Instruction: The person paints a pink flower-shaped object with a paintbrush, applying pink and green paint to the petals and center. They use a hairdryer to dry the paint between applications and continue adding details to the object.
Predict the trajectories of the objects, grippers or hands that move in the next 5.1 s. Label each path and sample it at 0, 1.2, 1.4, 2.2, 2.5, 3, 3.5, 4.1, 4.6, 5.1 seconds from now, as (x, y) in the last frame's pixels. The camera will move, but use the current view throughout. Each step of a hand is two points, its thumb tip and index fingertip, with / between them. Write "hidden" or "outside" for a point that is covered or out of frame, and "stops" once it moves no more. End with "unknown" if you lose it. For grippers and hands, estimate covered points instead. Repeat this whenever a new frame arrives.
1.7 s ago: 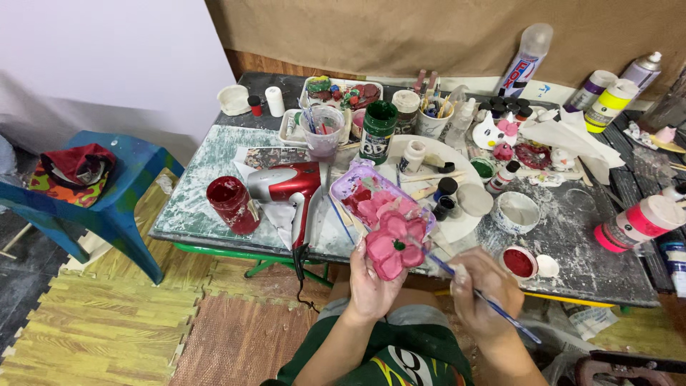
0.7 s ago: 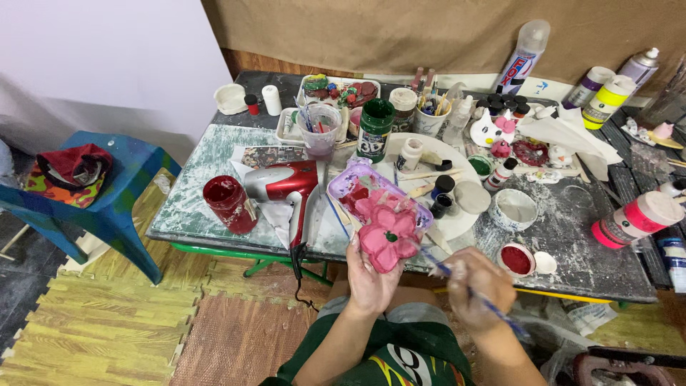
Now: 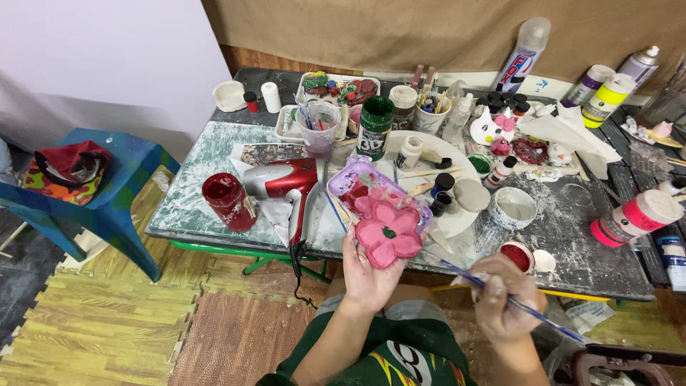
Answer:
pink flower-shaped ornament: (388, 234) (377, 224) (379, 225) (329, 222) (330, 222) (264, 229) (250, 244) (242, 253) (266, 227) (360, 214)
blue paintbrush: (504, 297) (477, 254) (462, 256) (426, 226) (392, 224) (330, 220) (330, 220) (330, 220) (330, 220) hidden
red and silver hair dryer: (287, 180) (287, 180) (287, 180) (287, 180) (287, 180) (287, 180) (283, 177) (298, 141) (432, 149) (480, 196)
left hand: (350, 228)/(384, 210) (337, 216)/(373, 200) (343, 208)/(378, 197) (295, 221)/(315, 193) (296, 220)/(318, 193) (226, 239)/(240, 201) (219, 252)/(231, 221) (209, 263)/(221, 231) (228, 239)/(244, 193) (328, 215)/(344, 182)
right hand: (494, 270)/(486, 272) (501, 253)/(504, 255) (487, 254)/(494, 255) (451, 236)/(456, 232) (418, 236)/(424, 228) (325, 256)/(334, 222) (292, 221)/(312, 188) (300, 218)/(340, 177) (414, 218)/(386, 217) (475, 250)/(506, 234)

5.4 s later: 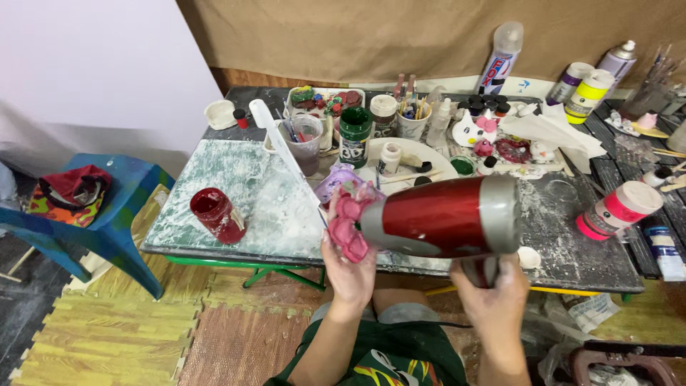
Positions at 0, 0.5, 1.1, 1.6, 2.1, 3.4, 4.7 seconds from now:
pink flower-shaped ornament: (349, 226) (333, 233) (367, 232) (361, 239) (375, 236) (380, 239) (381, 236)
red and silver hair dryer: (448, 219) (426, 215) (470, 225) (441, 229) (486, 242) (501, 250) (492, 243)
left hand: (325, 232)/(338, 196) (311, 245)/(330, 219) (337, 229)/(362, 202) (337, 233)/(364, 205) (337, 230)/(373, 214) (346, 229)/(379, 212) (351, 226)/(379, 209)
right hand: (454, 266)/(475, 247) (437, 255)/(461, 238) (475, 262)/(501, 247) (473, 257)/(496, 216) (508, 264)/(533, 238) (521, 272)/(541, 252) (507, 263)/(529, 243)

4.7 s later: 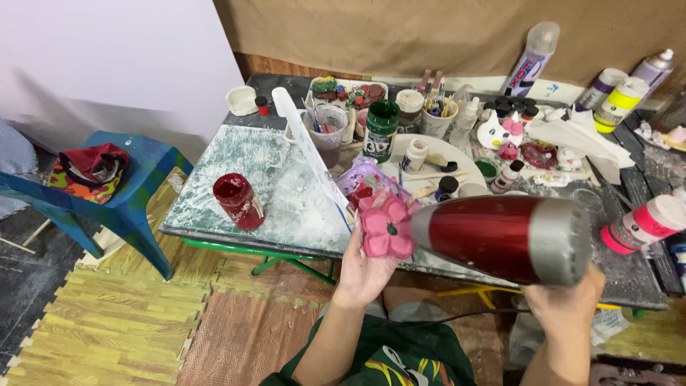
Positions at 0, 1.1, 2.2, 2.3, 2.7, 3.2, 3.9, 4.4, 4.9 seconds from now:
pink flower-shaped ornament: (387, 229) (386, 224) (376, 214) (379, 220) (386, 233) (390, 234) (396, 230) (390, 235) (371, 218)
red and silver hair dryer: (501, 240) (501, 236) (440, 236) (460, 228) (454, 199) (460, 204) (476, 202) (455, 196) (442, 216)
right hand: (512, 262)/(536, 243) (528, 259)/(554, 231) (494, 254)/(499, 217) (509, 255)/(521, 219) (495, 231)/(522, 195) (507, 233)/(530, 199) (518, 237)/(541, 204) (493, 232)/(518, 197) (490, 241)/(505, 198)

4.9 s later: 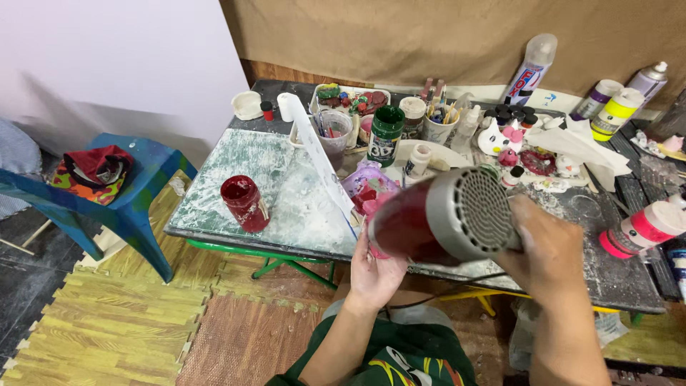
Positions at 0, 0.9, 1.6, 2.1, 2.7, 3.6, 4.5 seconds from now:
pink flower-shaped ornament: (374, 220) (382, 217) (379, 223) (319, 219) (235, 233) (287, 225) (363, 235)
red and silver hair dryer: (445, 218) (453, 226) (562, 164) (398, 125) (302, 164) (295, 178) (300, 178)
left hand: (365, 224)/(390, 208) (367, 225)/(399, 211) (347, 219)/(372, 202) (293, 219)/(318, 193) (212, 244)/(234, 210) (267, 230)/(290, 205) (337, 230)/(363, 214)
right hand: (491, 242)/(506, 200) (493, 248)/(510, 214) (529, 225)/(560, 205) (393, 186)/(392, 180) (301, 206)/(305, 203) (317, 223)/(319, 206) (415, 265)/(415, 258)

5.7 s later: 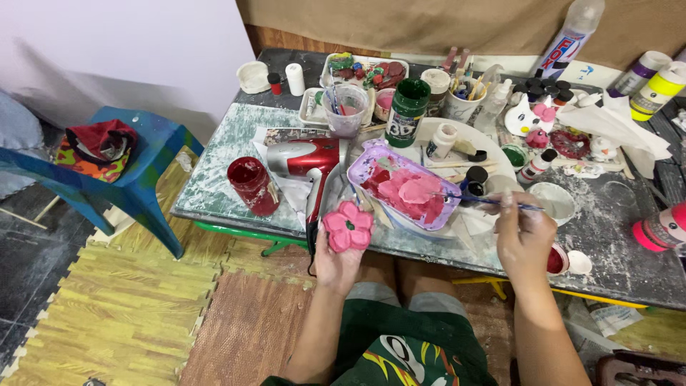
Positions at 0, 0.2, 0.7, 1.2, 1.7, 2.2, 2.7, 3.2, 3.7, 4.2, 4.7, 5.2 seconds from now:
blue paintbrush: (488, 200) (488, 203) (490, 203) (490, 201) (497, 198) (451, 192) (407, 191) (413, 196) (508, 223) (485, 237) (462, 240) (481, 237)
purple paint palette tray: (404, 189) (404, 189) (404, 189) (404, 189) (404, 189) (404, 189) (390, 189) (393, 192) (420, 202) (417, 186) (409, 199) (411, 202)
left hand: (321, 224)/(345, 205) (323, 213)/(341, 200) (321, 204)/(332, 196) (331, 210)/(323, 197) (274, 188)/(228, 175) (279, 189)/(227, 181) (350, 184)/(350, 174) (353, 186)/(353, 175) (358, 198)/(362, 188) (367, 209)/(366, 197) (350, 211)/(358, 203) (356, 219)/(366, 209)
right hand: (506, 197)/(498, 200) (507, 200)/(499, 204) (508, 198)/(498, 200) (511, 197)/(501, 198) (523, 200)/(511, 201) (456, 190)/(455, 191) (413, 189)/(413, 184) (422, 191)/(422, 189) (527, 225)/(514, 223) (499, 240)/(490, 236) (477, 247)/(469, 245) (495, 248)/(485, 246)

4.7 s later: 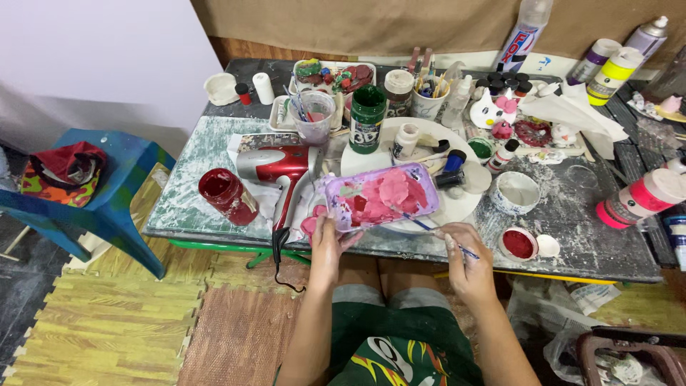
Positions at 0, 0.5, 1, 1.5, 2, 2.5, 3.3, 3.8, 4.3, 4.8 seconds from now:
blue paintbrush: (437, 233) (455, 228) (459, 229) (455, 229) (459, 229) (461, 228) (452, 208) (453, 215) (460, 227) (443, 220)
left hand: (328, 214)/(336, 206) (334, 222)/(345, 211) (336, 225)/(342, 212) (340, 225)/(345, 212) (340, 225)/(350, 215) stops
right hand: (450, 238)/(443, 237) (467, 238)/(458, 237) (472, 236)/(461, 235) (473, 230)/(464, 229) (479, 227)/(469, 223) (472, 225)/(461, 222) (465, 216)/(455, 216) (455, 214)/(446, 214) (467, 221)/(459, 221) (457, 233)/(450, 223)

